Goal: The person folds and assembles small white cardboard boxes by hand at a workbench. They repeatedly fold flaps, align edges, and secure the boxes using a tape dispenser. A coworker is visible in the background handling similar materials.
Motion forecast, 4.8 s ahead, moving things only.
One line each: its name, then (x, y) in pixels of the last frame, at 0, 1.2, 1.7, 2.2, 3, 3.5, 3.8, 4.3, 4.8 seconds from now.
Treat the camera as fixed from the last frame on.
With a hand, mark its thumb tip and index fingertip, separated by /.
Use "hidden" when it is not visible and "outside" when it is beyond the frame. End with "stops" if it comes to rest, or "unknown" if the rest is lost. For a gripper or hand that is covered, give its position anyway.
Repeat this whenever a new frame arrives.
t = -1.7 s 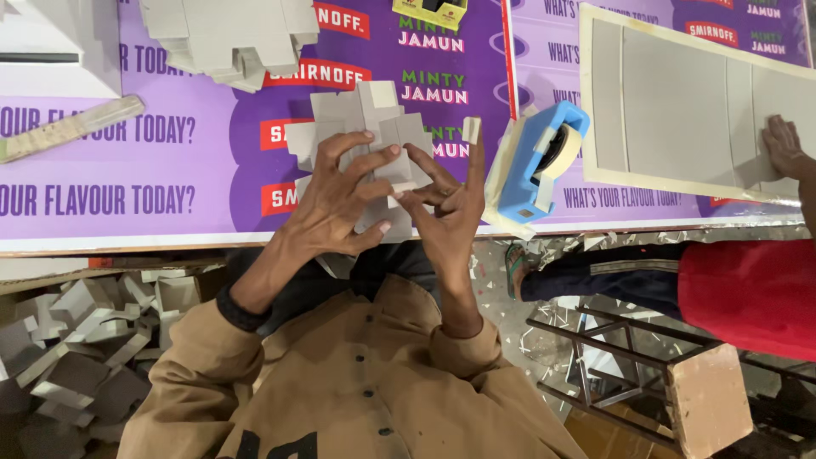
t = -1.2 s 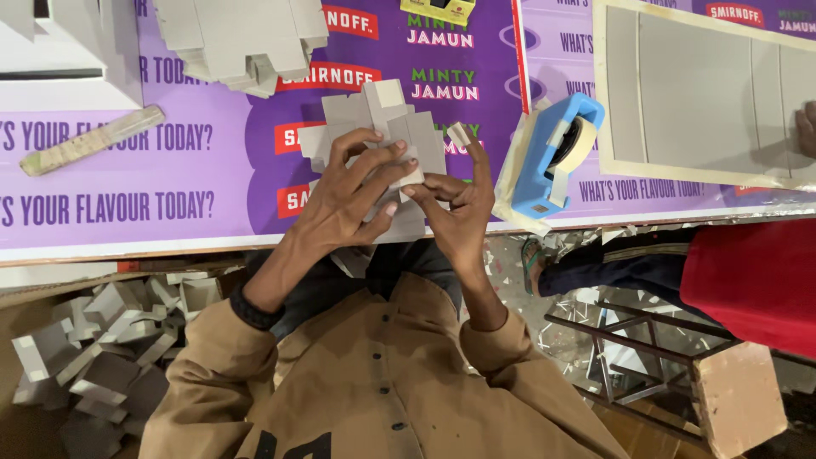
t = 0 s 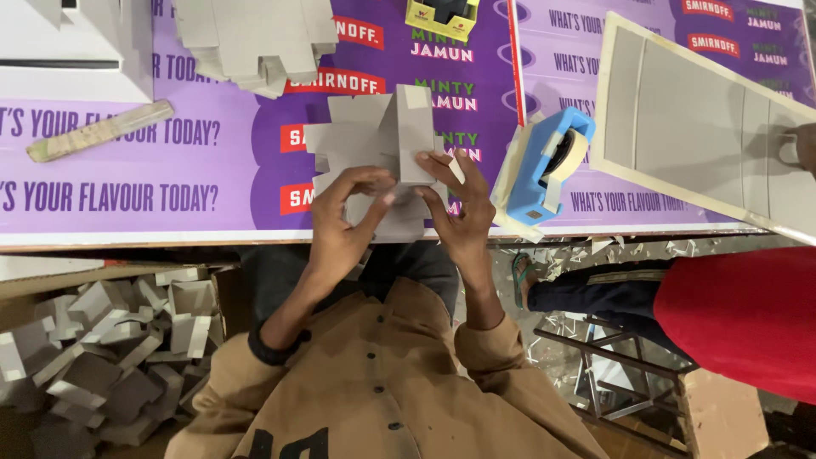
small grey-white cardboard box: (405, 138) (408, 142) (410, 138) (217, 280) hidden hidden hidden hidden hidden
small grey-white cardboard box: hidden hidden hidden (382, 165) (389, 208) (375, 212) (401, 226) (388, 159) (396, 149)
left hand: (389, 197)/(383, 175) (408, 196)/(423, 167) (412, 193)/(423, 174) (333, 203)/(315, 171) (367, 217)/(368, 201) (327, 195)/(348, 178) (385, 243)/(346, 156) (399, 214)/(373, 135) (405, 204)/(415, 184)
right hand: (418, 186)/(456, 147) (414, 188)/(463, 146) (399, 204)/(454, 160) (336, 276)/(362, 204) (447, 214)/(414, 192) (406, 310)/(406, 248) (384, 300)/(385, 279) (392, 221)/(397, 202) (411, 198)/(411, 193)

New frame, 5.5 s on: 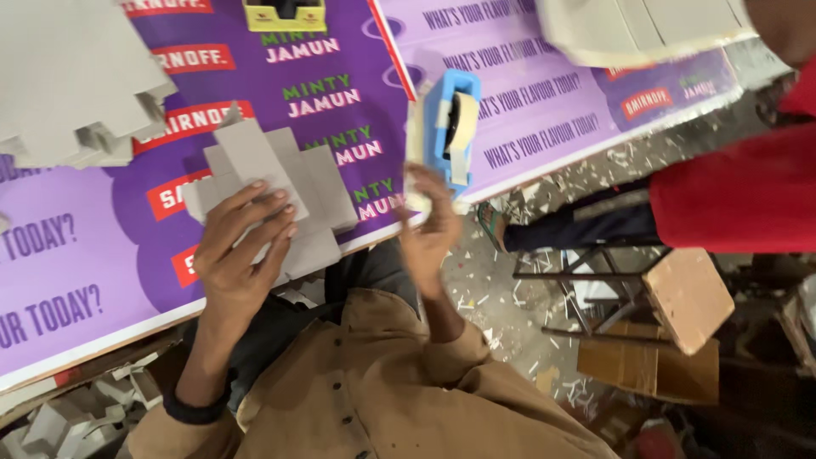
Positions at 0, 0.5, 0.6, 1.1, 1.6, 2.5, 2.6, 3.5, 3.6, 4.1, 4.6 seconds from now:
small grey-white cardboard box: (259, 172) (262, 166) (259, 162) (258, 162) (254, 164) (252, 164) (255, 161) (217, 188) (225, 180) (244, 170) (254, 163)
small piece of masking tape: hidden hidden hidden (490, 143) (515, 175) (343, 135) (342, 141) (326, 168) (350, 172) (314, 184) (303, 206)
left hand: (293, 223)/(291, 209) (291, 223)/(290, 208) (291, 223)/(290, 209) (290, 223)/(290, 210) (286, 221)/(286, 208) (282, 228)/(281, 190) (280, 224)/(276, 184) (219, 241)/(170, 233) (221, 246)/(173, 227) (266, 219)/(258, 207) (265, 228)/(257, 198)
right hand: (395, 200)/(409, 181) (464, 165)/(461, 165) (465, 173)/(464, 178) (473, 173)/(498, 150) (469, 200)/(516, 169) (299, 213)/(349, 138) (300, 212)/(347, 142) (276, 233)/(320, 158) (277, 238)/(306, 171) (279, 215)/(293, 161) (294, 218)/(304, 175)

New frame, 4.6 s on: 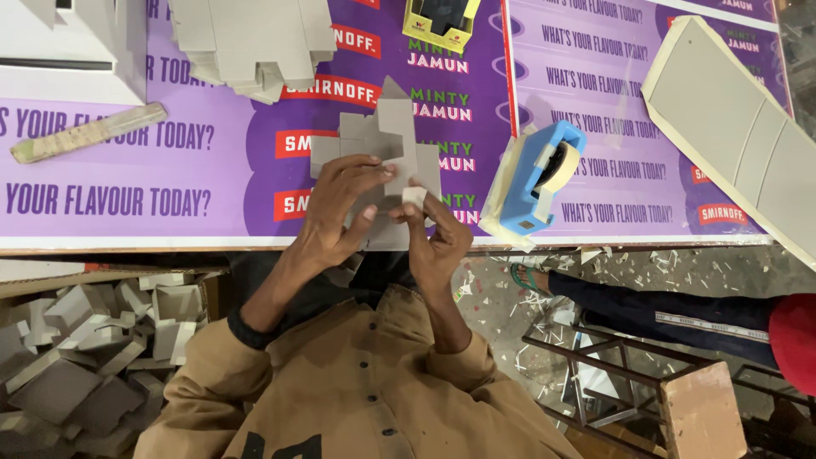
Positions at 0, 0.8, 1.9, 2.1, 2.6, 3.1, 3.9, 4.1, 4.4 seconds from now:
small grey-white cardboard box: (393, 147) (387, 148) (360, 146) (381, 145) (387, 148) (391, 149) (403, 156) (403, 154) (402, 148)
left hand: (379, 203)/(385, 176) (399, 206)/(400, 186) (387, 173)/(340, 129) (401, 195)/(378, 150) (396, 200)/(403, 185) stops
right hand: (401, 204)/(424, 171) (387, 206)/(418, 171) (378, 201)/(387, 174) (403, 178)/(396, 175) (409, 192)/(399, 191) (410, 204)/(413, 196) (552, 215)/(547, 214) (548, 224)/(550, 226) (551, 246)/(554, 249)

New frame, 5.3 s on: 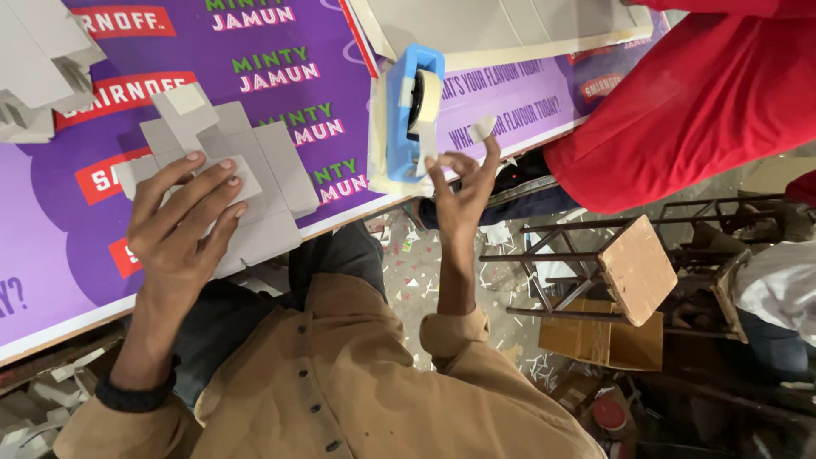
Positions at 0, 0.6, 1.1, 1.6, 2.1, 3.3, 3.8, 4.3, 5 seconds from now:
small grey-white cardboard box: (207, 140) (205, 149) (192, 143) (198, 146) (169, 167) (211, 159) (217, 160) (219, 168) outside
small piece of masking tape: (483, 128) (454, 192) (289, 125) (275, 144) (273, 146) (251, 207) hidden hidden hidden
left hand: (242, 200)/(235, 183) (232, 204)/(234, 186) (235, 223)/(224, 190) (203, 196)/(217, 166) (173, 209)/(135, 208) (239, 232)/(224, 205) (243, 225)/(235, 193) (259, 230)/(255, 206) (182, 246)/(154, 214)
right hand: (427, 160)/(482, 131) (394, 222)/(451, 171) (239, 191)/(292, 120) (242, 201)/(275, 142) (240, 215)/(287, 141) (249, 217)/(272, 156) (252, 216)/(269, 168) (260, 229)/(287, 168) (174, 456)/(97, 369)

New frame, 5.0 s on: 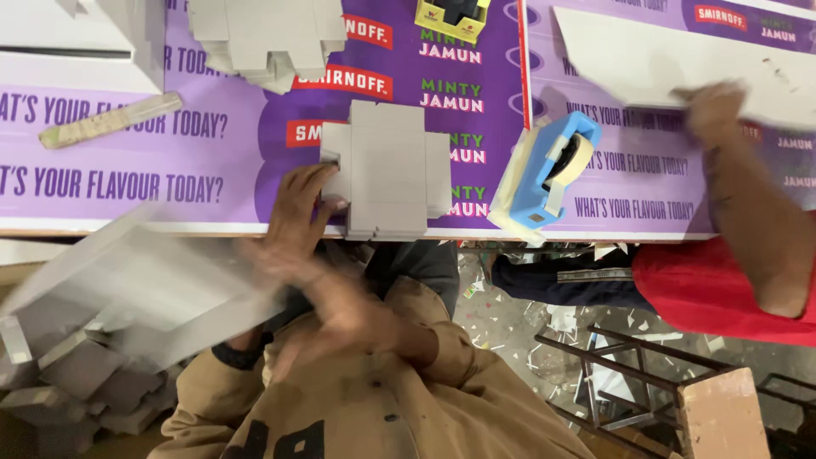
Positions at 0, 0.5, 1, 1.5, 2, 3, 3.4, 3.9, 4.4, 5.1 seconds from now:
small grey-white cardboard box: (386, 168) (382, 166) (417, 187) (399, 206) (408, 208) (401, 246) (403, 142) (408, 139) (404, 140) (416, 146)
left hand: (339, 202)/(333, 169) (330, 201)/(326, 164) (368, 186)/(367, 172) (361, 227)/(365, 228) (375, 199)/(388, 179) (380, 194)/(397, 191) (419, 199)/(434, 175) (414, 194)/(424, 179) (416, 199)/(418, 185) (417, 204)/(421, 191)
right hand: (296, 358)/(280, 263) (416, 182)/(449, 154) (466, 188)/(443, 177) (468, 210)/(464, 178) (448, 215)/(438, 196) (401, 273)/(395, 253) (411, 194)/(412, 184) (426, 194)/(428, 181) (418, 198)/(433, 185) (432, 222)/(457, 201)

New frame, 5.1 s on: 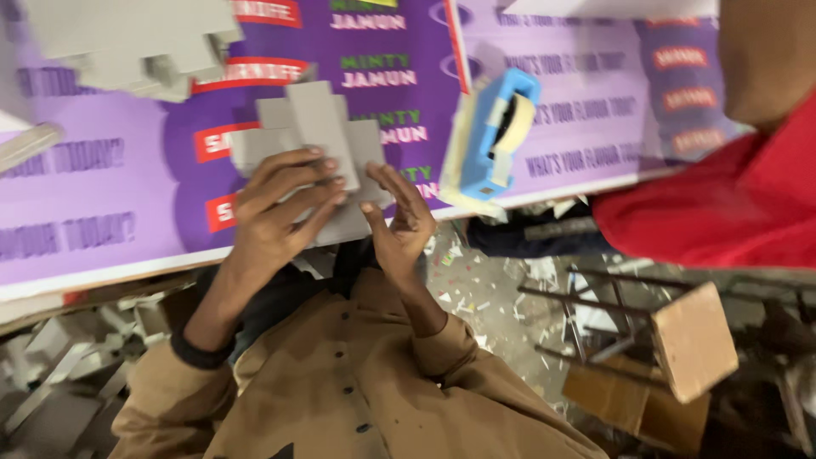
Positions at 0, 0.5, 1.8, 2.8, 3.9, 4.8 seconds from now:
small grey-white cardboard box: (321, 134) (320, 134) (309, 129) (318, 130) (289, 131) (308, 131)
small piece of masking tape: hidden hidden hidden (393, 127) (334, 167) (354, 186)
left hand: (341, 197)/(338, 182) (336, 187)/(337, 179) (329, 186)/(326, 181) (334, 196)/(333, 151) (307, 205)/(281, 167) (323, 194)/(317, 176)
right hand: (368, 209)/(389, 181) (504, 164)/(499, 163) (504, 203)/(549, 171) (348, 182)/(398, 125) (330, 190)/(340, 148) (350, 197)/(366, 156)

